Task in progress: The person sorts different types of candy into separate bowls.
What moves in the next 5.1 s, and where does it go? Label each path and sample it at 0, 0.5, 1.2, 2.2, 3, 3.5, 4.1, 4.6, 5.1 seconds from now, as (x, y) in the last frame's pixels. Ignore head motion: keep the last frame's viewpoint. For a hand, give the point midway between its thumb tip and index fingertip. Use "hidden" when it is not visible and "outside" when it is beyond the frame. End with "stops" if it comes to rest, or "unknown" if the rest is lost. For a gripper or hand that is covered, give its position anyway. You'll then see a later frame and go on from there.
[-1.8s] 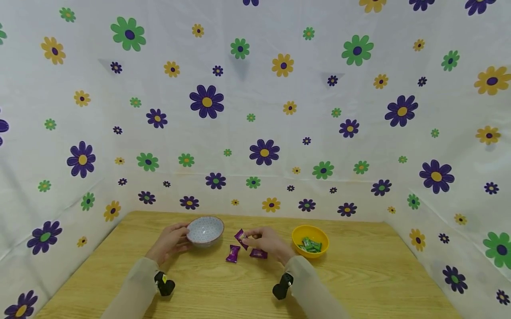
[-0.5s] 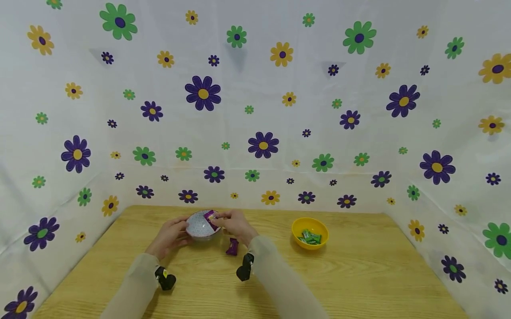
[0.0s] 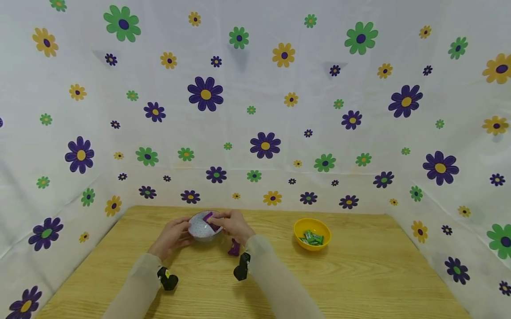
purple wrapped candy: (212, 221) (205, 232) stops
purple wrapped candy: (260, 247) (260, 247) (260, 247) (258, 249) (252, 249) (253, 249) (254, 246) (251, 242) (240, 237)
right hand: (207, 216) (212, 216) (235, 220) (249, 235) (246, 243) (246, 243) (247, 241) (244, 238) (234, 233)

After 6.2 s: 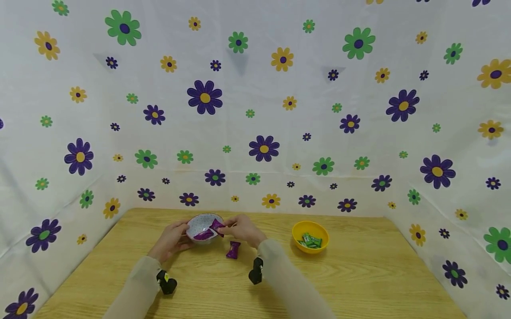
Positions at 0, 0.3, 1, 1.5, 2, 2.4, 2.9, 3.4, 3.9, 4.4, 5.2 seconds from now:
purple wrapped candy: (218, 228) (215, 225) (209, 234) stops
right hand: (214, 225) (210, 223) (208, 225) (219, 225) (225, 233) (227, 237) stops

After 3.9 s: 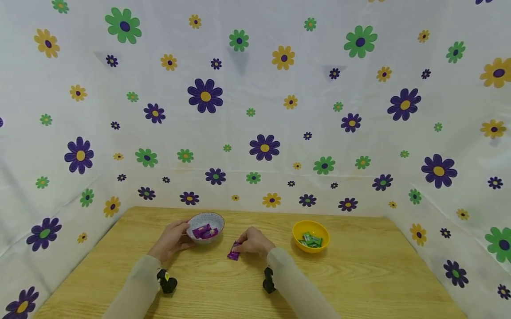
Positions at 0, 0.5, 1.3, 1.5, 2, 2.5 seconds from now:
purple wrapped candy: (236, 251) (235, 251) (233, 247) (233, 247) (224, 243) (218, 228)
right hand: (228, 242) (228, 241) (227, 239) (227, 239) (219, 236) (214, 223)

